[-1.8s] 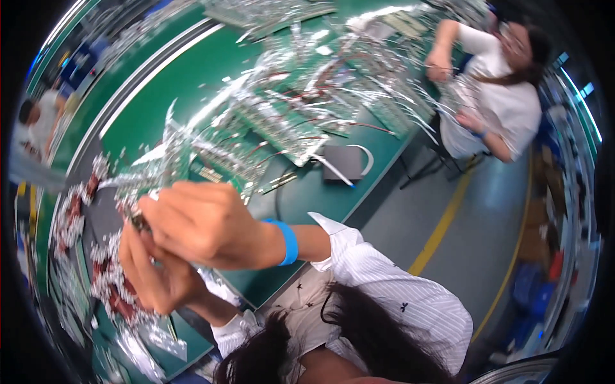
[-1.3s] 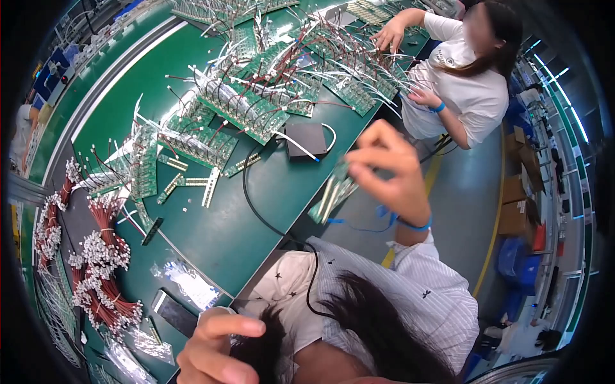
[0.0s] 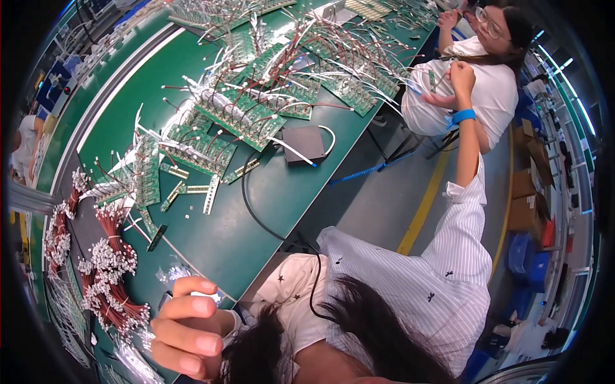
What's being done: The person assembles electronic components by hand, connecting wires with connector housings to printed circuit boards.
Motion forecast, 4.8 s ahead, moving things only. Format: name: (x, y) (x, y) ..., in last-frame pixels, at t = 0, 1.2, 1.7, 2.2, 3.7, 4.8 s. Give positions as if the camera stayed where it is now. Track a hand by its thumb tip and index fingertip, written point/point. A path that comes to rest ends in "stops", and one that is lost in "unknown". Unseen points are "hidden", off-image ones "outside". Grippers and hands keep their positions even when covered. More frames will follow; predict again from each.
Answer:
narrow green circuit board with white connector: (211, 194) hidden (129, 236) (63, 285) (75, 218) (73, 225)
green circuit board with blue-tipped ribbon cable and red wire: (157, 238) (157, 238) (157, 238) (147, 243) (108, 227) (91, 170)
left hand: (166, 365)/(143, 352) (225, 191)/(220, 184) (152, 236)/(151, 228) (74, 253)/(75, 245) (111, 200)/(124, 199) (93, 210)/(108, 192)
right hand: (454, 63)/(452, 65) (237, 236)/(230, 235) (155, 219)/(146, 219) (163, 229)/(156, 229) (116, 196)/(108, 190) (111, 162)/(110, 158)

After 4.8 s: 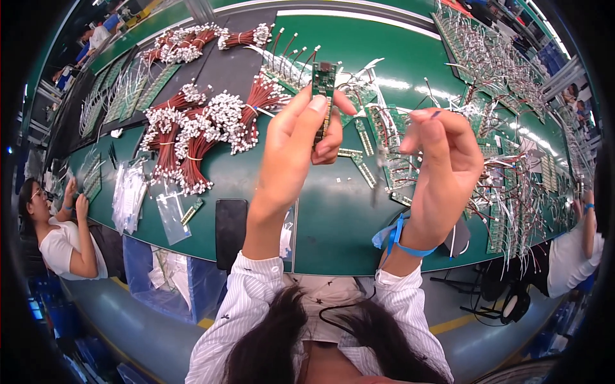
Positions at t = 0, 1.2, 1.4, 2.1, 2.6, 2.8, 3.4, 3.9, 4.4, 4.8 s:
narrow green circuit board with white connector: (323, 96) (328, 90) (324, 85) (323, 93) (371, 111) (364, 108) (321, 82) (321, 80) (322, 95) (323, 96)
green circuit board with blue-tipped ribbon cable and red wire: (434, 115) (364, 187) (352, 178) (340, 177) (362, 178) (357, 188) (377, 180) (345, 177) (328, 196) (336, 194)
left hand: (321, 99)/(350, 107) (324, 103)/(353, 93) (322, 100)/(350, 97) (321, 101)/(347, 107) (351, 123)/(365, 97) (343, 120)/(356, 92) (322, 98)/(344, 89) (320, 93)/(348, 101) (311, 97)/(340, 87) (311, 101)/(329, 76)
right hand: (432, 125)/(424, 114) (380, 132)/(376, 125) (375, 133)/(371, 126) (369, 126)/(362, 122) (373, 122)/(383, 114) (369, 122)/(380, 115) (372, 122)/(374, 123) (381, 125)/(374, 114) (345, 127)/(345, 134) (331, 127)/(333, 135)

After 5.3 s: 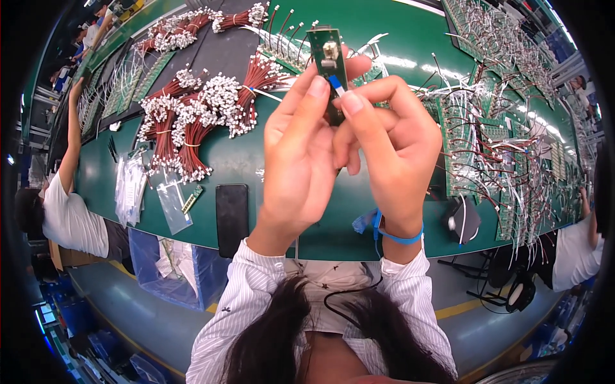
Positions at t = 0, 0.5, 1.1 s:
narrow green circuit board with white connector: (332, 77) (351, 110) (334, 77)
green circuit board with blue-tipped ribbon cable and red wire: (339, 90) (362, 99) (348, 109)
left hand: (306, 82)/(334, 53) (342, 100)/(341, 48) (342, 82)/(297, 17)
right hand: (346, 100)/(347, 108) (373, 109)/(374, 118) (372, 111)/(363, 127)

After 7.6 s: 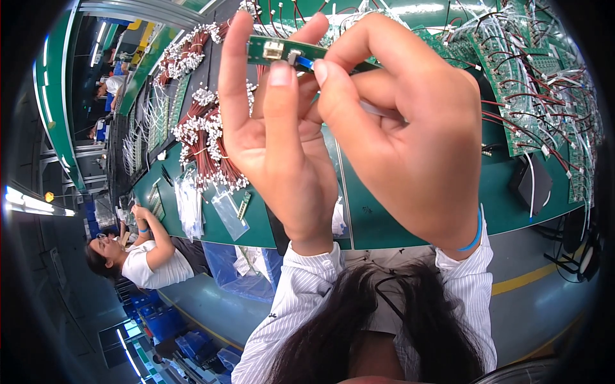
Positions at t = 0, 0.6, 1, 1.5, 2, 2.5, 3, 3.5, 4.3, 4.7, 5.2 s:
narrow green circuit board with white connector: hidden (298, 55) (297, 60) (295, 64) (302, 61) (298, 61) (295, 61) (296, 60) (293, 55) (265, 63) (242, 67)
green circuit board with blue-tipped ribbon cable and red wire: (307, 63) (303, 63) (370, 103) (370, 108) (375, 108) (370, 105) (373, 103) (371, 96) (374, 96) (339, 144) (282, 132)
right hand: (338, 73)/(347, 83) (333, 68)/(335, 70) (341, 68)/(336, 68) (336, 72)/(331, 65) (342, 73)/(340, 71) (329, 72)/(327, 69) (335, 73)/(333, 71) (337, 76)/(335, 74) (345, 76)/(341, 61) (364, 67)/(354, 45) (407, 91)/(351, 42)

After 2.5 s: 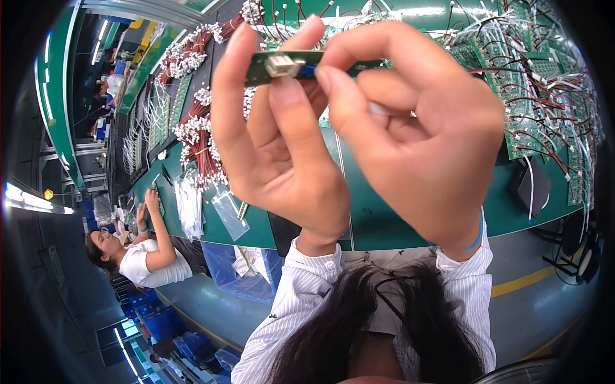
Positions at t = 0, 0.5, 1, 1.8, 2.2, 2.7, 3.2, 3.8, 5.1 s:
narrow green circuit board with white connector: (306, 64) (302, 64) (303, 63) (300, 57) (271, 65) (246, 68) (249, 63) (259, 74) (274, 76)
green circuit board with blue-tipped ribbon cable and red wire: (377, 109) (379, 107) (377, 100) (379, 100) (344, 147) (286, 135) (317, 163) (378, 149) (306, 47)
left hand: (282, 84)/(214, 40) (276, 85)/(210, 43) (283, 83)/(224, 36) (313, 65)/(235, 22) (261, 66)/(208, 38) (240, 62)/(201, 39) (240, 64)/(205, 41) (252, 71)/(230, 44) (259, 61)/(261, 37)
right hand: (336, 75)/(334, 73) (342, 77)/(341, 74) (344, 79)/(343, 77) (350, 80)/(347, 65) (369, 71)/(360, 49) (408, 94)/(354, 45) (358, 145)/(342, 138) (347, 62)/(333, 68) (362, 56)/(325, 40)

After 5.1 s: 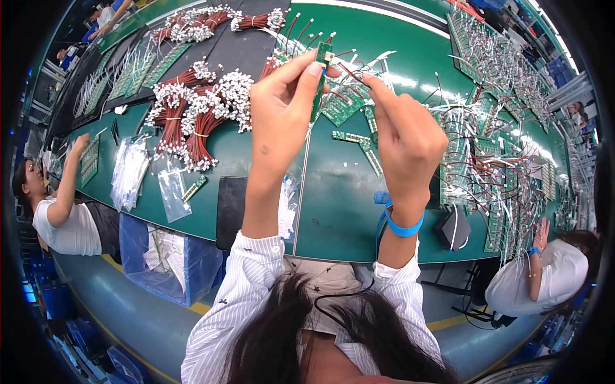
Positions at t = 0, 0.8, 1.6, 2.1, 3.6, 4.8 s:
narrow green circuit board with white connector: (320, 82) (310, 71) (341, 89) (332, 86) (312, 93) (372, 87)
green circuit board with blue-tipped ribbon cable and red wire: (354, 76) (366, 77) (373, 150) (353, 137) (336, 185) (381, 169)
left hand: (321, 66)/(326, 51) (304, 66)/(313, 49) (373, 96)/(369, 90) (368, 90)/(363, 89) (293, 76)/(331, 68) (357, 81)/(337, 45)
right hand: (380, 99)/(371, 79) (389, 98)/(383, 77) (410, 89)/(397, 76) (410, 118)/(383, 118) (341, 121)/(336, 133) (391, 122)/(394, 123)

